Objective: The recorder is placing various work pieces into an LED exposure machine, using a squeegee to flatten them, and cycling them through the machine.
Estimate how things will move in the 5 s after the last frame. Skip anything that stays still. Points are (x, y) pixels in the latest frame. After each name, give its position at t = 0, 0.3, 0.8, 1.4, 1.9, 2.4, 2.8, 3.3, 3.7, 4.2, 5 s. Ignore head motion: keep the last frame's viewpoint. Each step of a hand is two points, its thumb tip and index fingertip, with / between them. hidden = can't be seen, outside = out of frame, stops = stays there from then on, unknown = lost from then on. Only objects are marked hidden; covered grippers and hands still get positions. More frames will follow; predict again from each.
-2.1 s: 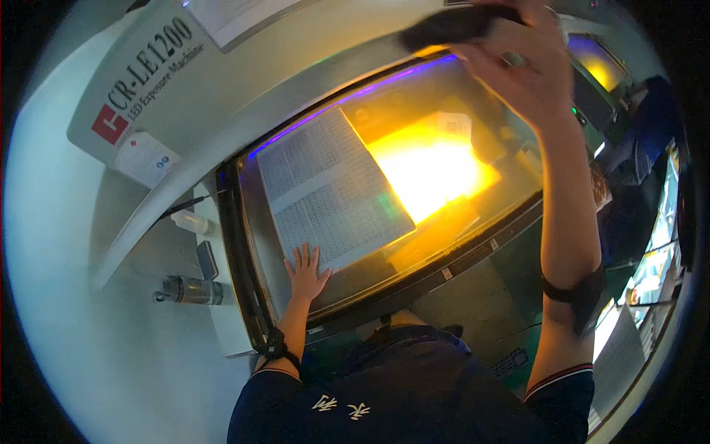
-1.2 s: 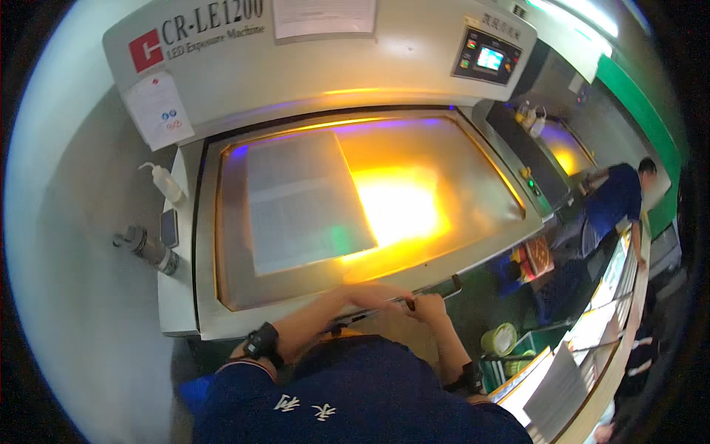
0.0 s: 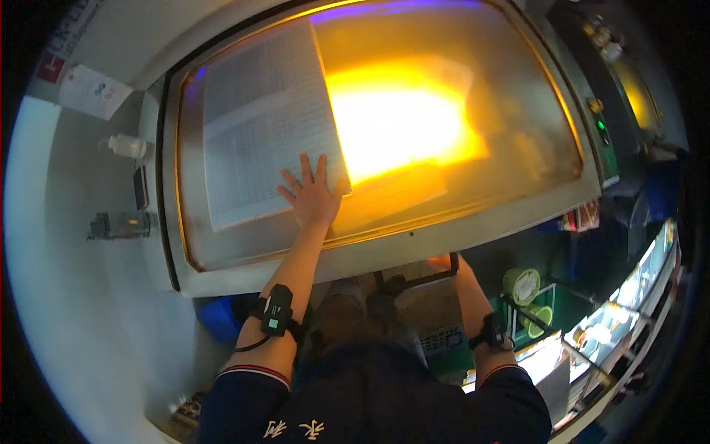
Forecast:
yellow squeegee with blue-green edge: hidden hidden (431, 260) (539, 210) (295, 257) (243, 98) (245, 51) (255, 152) (302, 256) (296, 87) (289, 74)
right hand: (410, 262)/(407, 255) (443, 279)/(440, 271) (443, 275)/(448, 270) (523, 319)/(529, 311) (352, 251)/(330, 236) (292, 84)/(271, 73) (293, 41)/(270, 36) (307, 145)/(287, 128) (359, 266)/(330, 236) (356, 74)/(327, 63) (344, 62)/(318, 53)

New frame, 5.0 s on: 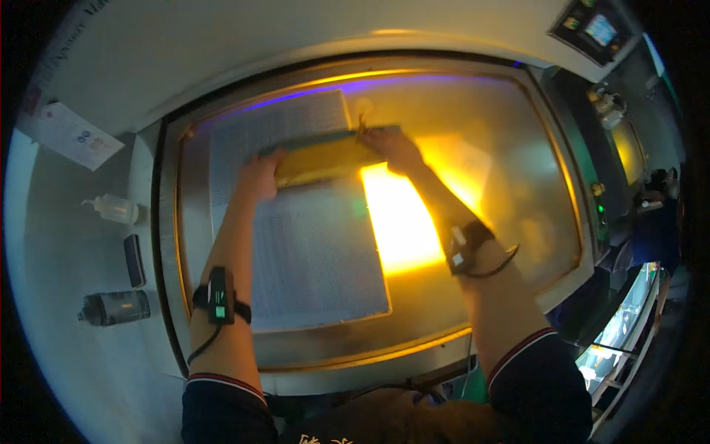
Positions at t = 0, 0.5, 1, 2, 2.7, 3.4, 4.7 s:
yellow squeegee with blue-green edge: (327, 157) (362, 342) (378, 324) (393, 345) (362, 117) (417, 282) (447, 275)
left hand: (266, 182)/(282, 150) (301, 370)/(315, 339) (318, 369)/(332, 334) (331, 384)/(343, 348) (328, 149)/(335, 131) (358, 314)/(378, 285) (320, 358)/(311, 337)
right hand: (389, 152)/(362, 136) (417, 350)/(398, 332) (553, 270)/(561, 257) (516, 280)/(523, 257) (460, 317)/(471, 300) (467, 291)/(460, 274) (420, 258)/(423, 245)

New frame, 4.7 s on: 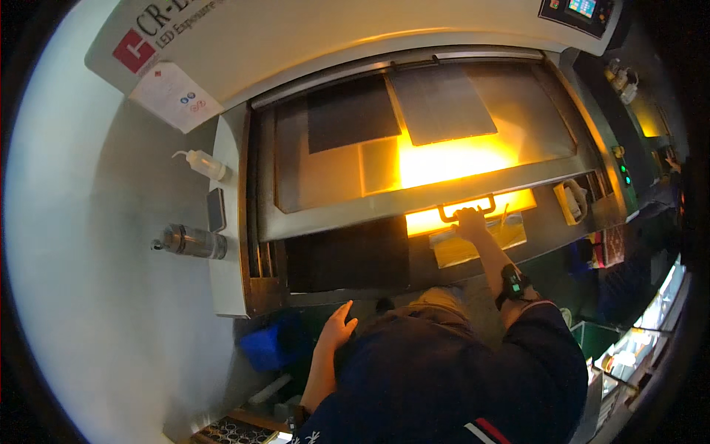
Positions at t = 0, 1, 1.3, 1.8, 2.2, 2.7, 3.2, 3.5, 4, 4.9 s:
metal-framed clear lid with black handle: (422, 139) (443, 154) (489, 132) (476, 115) (540, 69) stops
black panel with copper edges: (352, 113) (352, 113) (352, 113) (352, 113) (353, 203) (364, 129) (533, 226) (529, 382) (371, 436) outside
small gray panel with fine grid: (442, 103) hidden hidden (483, 222) (467, 211) (573, 338) (566, 437) hidden hidden hidden
left hand: (356, 321)/(349, 302) (335, 278)/(344, 208) (241, 277)/(275, 168) (280, 235)/(305, 135) (346, 221)/(304, 211) (334, 172)/(336, 176) (464, 236)/(472, 226) (516, 345)/(525, 341) (552, 420)/(569, 429) (589, 417)/(589, 426)
right hand: (452, 224)/(455, 212) (473, 258)/(486, 231) (503, 215)/(517, 198) (512, 210)/(540, 198) (499, 244)/(511, 250) (501, 381)/(504, 377) (529, 403)/(526, 396) (455, 422)/(453, 417) outside/(362, 441) outside

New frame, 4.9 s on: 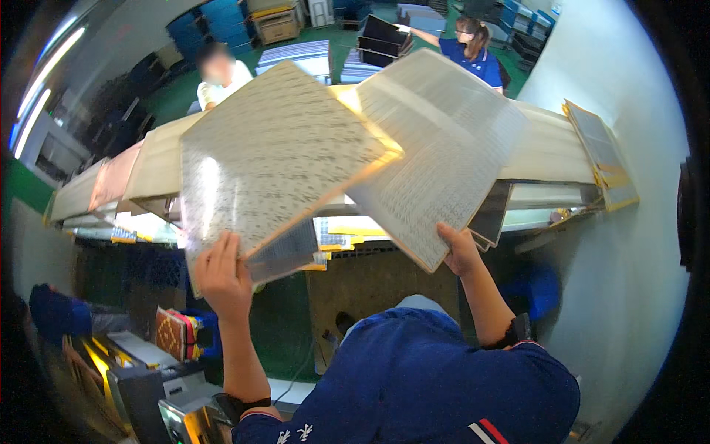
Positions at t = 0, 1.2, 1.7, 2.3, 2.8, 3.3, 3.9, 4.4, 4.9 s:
metal-framed clear lid with black handle: outside outside outside outside outside outside (399, 433) stops
gray striped panel with pale center band: (438, 150) outside (500, 408) (487, 433) outside stops
pale speckled panel: (277, 166) (364, 402) (365, 438) outside outside stops
left hand: (240, 256)/(233, 237) outside (544, 373)/(551, 380) unknown
right hand: (444, 220)/(438, 209) (398, 309)/(377, 307) (317, 418)/(305, 417) (373, 431)/outside outside (385, 355)/(371, 358) (349, 367)/(349, 375) (332, 360)/(334, 370) (264, 272)/(256, 272)

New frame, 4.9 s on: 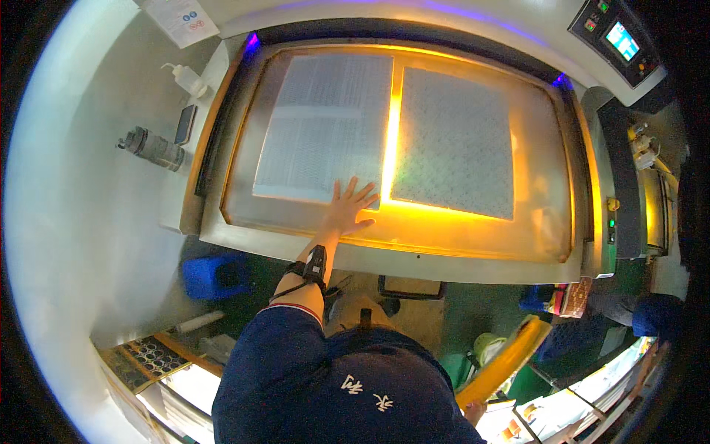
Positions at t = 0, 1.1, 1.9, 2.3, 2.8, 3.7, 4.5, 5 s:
yellow squeegee with blue-green edge: (505, 361) (302, 122) (287, 181) (331, 78) (364, 125) (429, 85) (496, 141) (475, 90)
left hand: (373, 222)/(378, 193) (270, 149)/(291, 133) (257, 252)/(282, 228) (292, 99)/(308, 79) (319, 158)/(333, 139) (383, 93)/(398, 75) (443, 157)/(455, 142) (440, 92)/(452, 78)
right hand: (495, 381)/(500, 376) (361, 152)/(350, 139) (357, 259)/(347, 239) (373, 97)/(361, 79) (413, 163)/(402, 143) (470, 100)/(454, 80) (520, 175)/(509, 159) (510, 105)/(501, 90)

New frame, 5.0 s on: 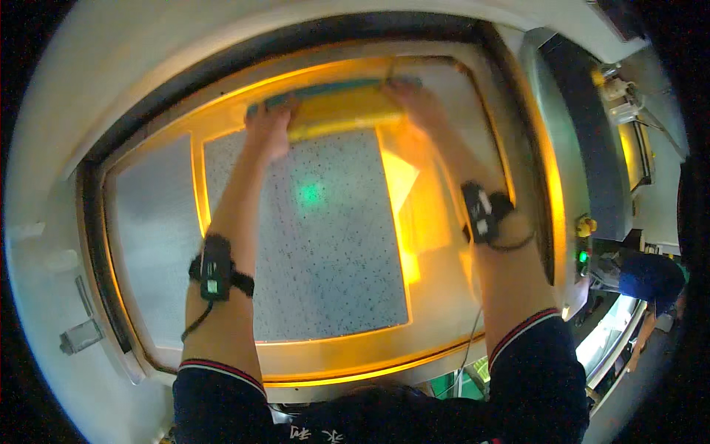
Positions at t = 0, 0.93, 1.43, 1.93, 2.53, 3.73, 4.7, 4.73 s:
metal-framed clear lid with black handle: hidden hidden hidden hidden hidden (201, 157) (190, 357) (187, 370)
metal-framed clear lid with black handle: (311, 222) (311, 222) (311, 222) (311, 222) (305, 202) hidden hidden hidden
yellow squeegee with blue-green edge: (335, 109) (331, 435) outside hidden hidden (311, 363) hidden hidden
left hand: (282, 136)/(296, 103) (316, 416)/(300, 402) (323, 430)/(305, 422) (300, 357)/(298, 342) (278, 347)/(268, 335) (248, 366)/(241, 354) (193, 362)/(187, 350) (185, 351)/(176, 339)
right hand: (406, 108)/(385, 87) (526, 311)/(524, 300) (436, 295)/(443, 280) (416, 367)/(420, 343) (422, 357)/(440, 336) (259, 278)/(244, 253) (289, 423)/(301, 422) (286, 431)/(297, 430)

